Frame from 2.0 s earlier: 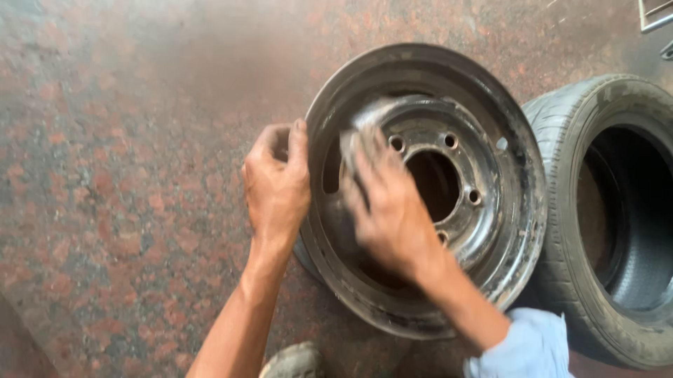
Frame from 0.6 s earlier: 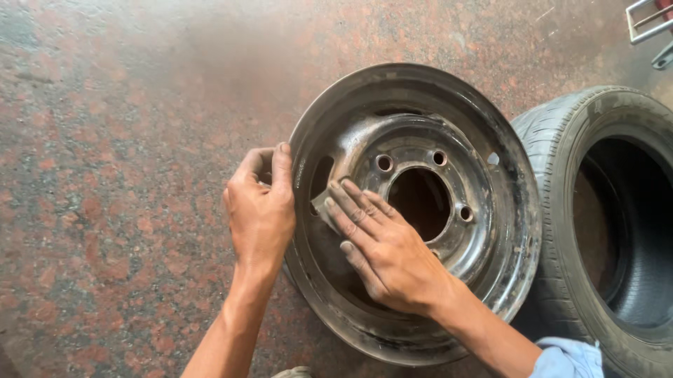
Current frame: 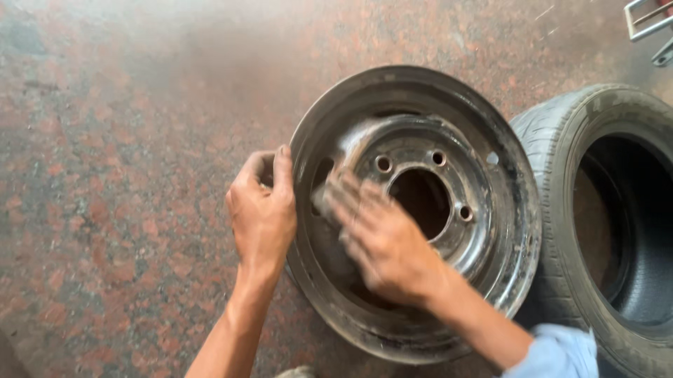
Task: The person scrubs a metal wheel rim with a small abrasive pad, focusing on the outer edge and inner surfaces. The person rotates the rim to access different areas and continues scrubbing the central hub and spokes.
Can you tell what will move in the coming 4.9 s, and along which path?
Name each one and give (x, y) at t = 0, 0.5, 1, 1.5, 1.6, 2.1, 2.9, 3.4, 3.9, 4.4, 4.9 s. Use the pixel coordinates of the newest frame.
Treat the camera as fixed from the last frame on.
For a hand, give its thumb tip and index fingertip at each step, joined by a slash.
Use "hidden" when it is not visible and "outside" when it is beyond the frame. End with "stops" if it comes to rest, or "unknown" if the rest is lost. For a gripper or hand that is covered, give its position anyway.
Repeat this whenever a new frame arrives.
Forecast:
small folded abrasive pad: (324, 201) (360, 140) (343, 212) (351, 167) (340, 209) (348, 155) (345, 197) (348, 194) (346, 250) (338, 196) (357, 186)
left hand: (282, 145)/(283, 157) (286, 149)/(289, 162) (289, 148)/(292, 163) (287, 150)/(291, 169) (287, 147)/(293, 166) (289, 149)/(293, 167) (289, 151)/(294, 165) (287, 149)/(290, 164) (288, 151)/(293, 164) (287, 154)/(293, 166) (290, 144)/(289, 153)
right hand: (355, 210)/(341, 167) (360, 210)/(359, 183) (324, 250)/(355, 187) (317, 221)/(357, 166) (314, 245)/(353, 185) (319, 222)/(353, 162) (337, 208)/(356, 174) (335, 201)/(351, 185) (339, 247)/(352, 231) (343, 216)/(354, 201) (356, 194)/(354, 180)

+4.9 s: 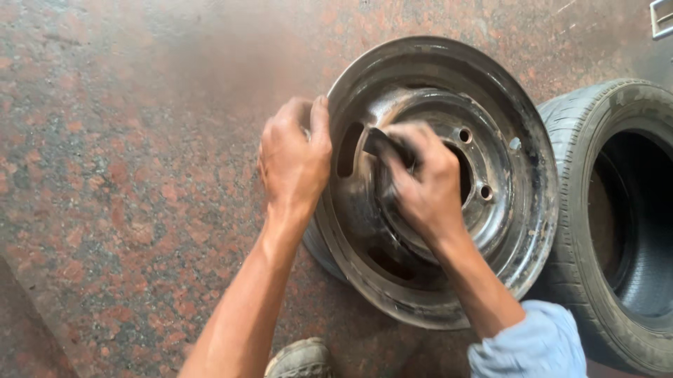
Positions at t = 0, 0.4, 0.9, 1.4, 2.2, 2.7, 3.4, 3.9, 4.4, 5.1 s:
black steel wheel rim: (436, 182) (437, 170) (433, 168) (435, 171) (433, 170) (434, 166) (434, 166) (436, 162) (437, 167) (437, 168)
small folded abrasive pad: (383, 145) (369, 211) (363, 158) (371, 213) (363, 189) (348, 184) (357, 193) (351, 193) (347, 173) (345, 182)
left hand: (321, 94)/(315, 107) (331, 71)/(319, 89) (327, 73)/(318, 90) (326, 69)/(318, 88) (326, 72)/(316, 92) (330, 72)/(315, 91) (318, 83)/(310, 107) stops
right hand: (381, 154)/(380, 138) (384, 230)/(376, 192) (381, 191)/(370, 157) (389, 225)/(372, 192) (386, 206)/(367, 178) (378, 209)/(355, 181) (379, 211)/(362, 179) (378, 217)/(358, 180) (380, 208)/(359, 171) (381, 210)/(356, 173)

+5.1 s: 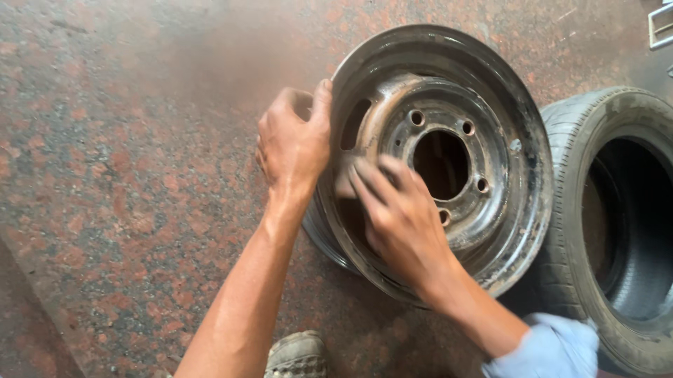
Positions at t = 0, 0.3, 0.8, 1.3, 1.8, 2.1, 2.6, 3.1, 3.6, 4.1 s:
small folded abrasive pad: (347, 178) (345, 160) (360, 209) (374, 166) (371, 180) (406, 139) (376, 183) (376, 160) (394, 124) (391, 132)
right hand: (381, 207)/(358, 169) (373, 191)/(354, 158) (383, 225)/(365, 191) (386, 204)/(384, 171) (382, 202)/(375, 169) (408, 162)/(400, 147) (384, 207)/(381, 168) (378, 179)/(377, 148) (388, 135)/(385, 115) (386, 145)/(384, 114)

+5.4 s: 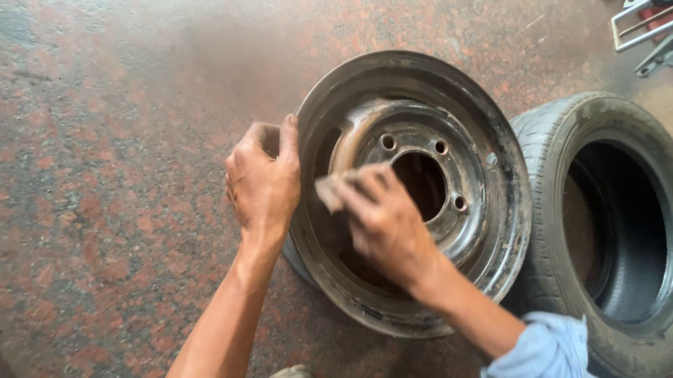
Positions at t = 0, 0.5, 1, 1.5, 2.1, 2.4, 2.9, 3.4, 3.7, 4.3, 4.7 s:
black steel wheel rim: (412, 191) (411, 191) (409, 191) (411, 189) (407, 196) (409, 191) (409, 195) (411, 181) (405, 177) (409, 177) (404, 169)
small folded abrasive pad: (331, 192) (363, 141) (339, 215) (328, 226) (357, 188) (358, 243) (358, 247) (331, 193) (332, 190) (347, 222) (331, 198)
left hand: (293, 118)/(286, 139) (288, 125)/(284, 143) (288, 119)/(281, 137) (289, 120)/(283, 139) (292, 117)/(285, 135) (293, 116)/(285, 134) (288, 144)/(291, 150) (292, 98)/(289, 119) (293, 94)/(290, 116) (293, 91)/(291, 112) (284, 112)/(281, 100)
right hand: (346, 187)/(325, 172) (366, 172)/(353, 139) (362, 225)/(335, 193) (357, 237)/(331, 216) (373, 204)/(351, 178) (376, 259)/(353, 232) (376, 263)/(351, 235) (354, 220)/(331, 193) (359, 220)/(338, 193) (371, 238)/(342, 210) (365, 224)/(333, 193)

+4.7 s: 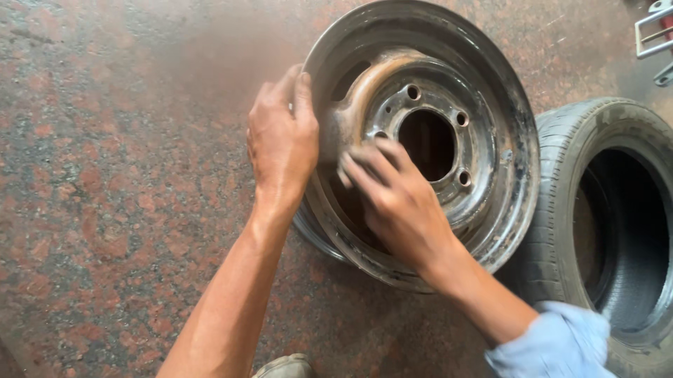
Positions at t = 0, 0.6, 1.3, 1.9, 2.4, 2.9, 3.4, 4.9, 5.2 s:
black steel wheel rim: (423, 145) (420, 143) (421, 145) (420, 145) (417, 139) (424, 156) (423, 153) (416, 153) (417, 158)
small folded abrasive pad: (346, 169) (354, 196) (352, 191) (371, 181) (362, 166) (393, 144) (346, 167) (327, 142) (339, 102)
right hand: (379, 198)/(350, 163) (380, 213)/(350, 182) (359, 190)/(368, 177) (356, 174)/(372, 164) (348, 165)/(369, 164) (393, 151)/(405, 146) (366, 195)/(352, 162) (341, 159)/(327, 132) (347, 129)/(335, 113)

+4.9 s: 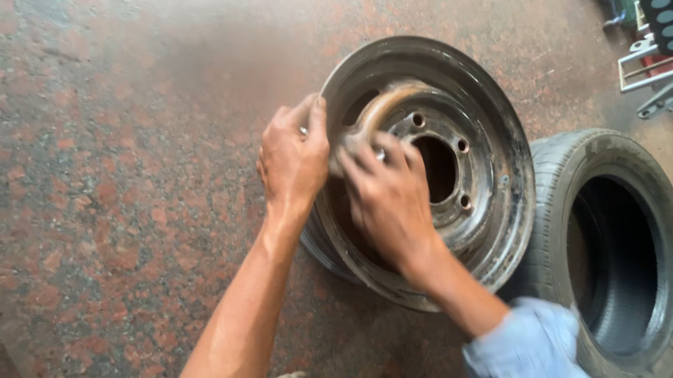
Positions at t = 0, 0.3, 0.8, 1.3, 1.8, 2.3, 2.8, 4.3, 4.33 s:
black steel wheel rim: (424, 172) (424, 177) (426, 173) (435, 178) (446, 177) (450, 174) (446, 182) (477, 183) (472, 181)
small folded abrasive pad: (341, 160) (351, 123) (427, 192) (357, 188) (354, 213) (380, 188) (381, 160) (460, 196) (459, 187)
left hand: (321, 100)/(317, 95) (324, 102)/(320, 97) (321, 97)/(320, 102) (322, 102)/(317, 113) (331, 100)/(320, 119) (331, 101)/(319, 118) (330, 122)/(317, 115) (396, 192)/(391, 168) (383, 182)/(378, 157)
right hand: (354, 176)/(341, 150) (358, 148)/(347, 133) (444, 213)/(422, 188) (375, 222)/(367, 185) (370, 223)/(357, 201) (390, 212)/(384, 177) (389, 192)/(382, 166) (456, 208)/(439, 191) (453, 204)/(438, 184)

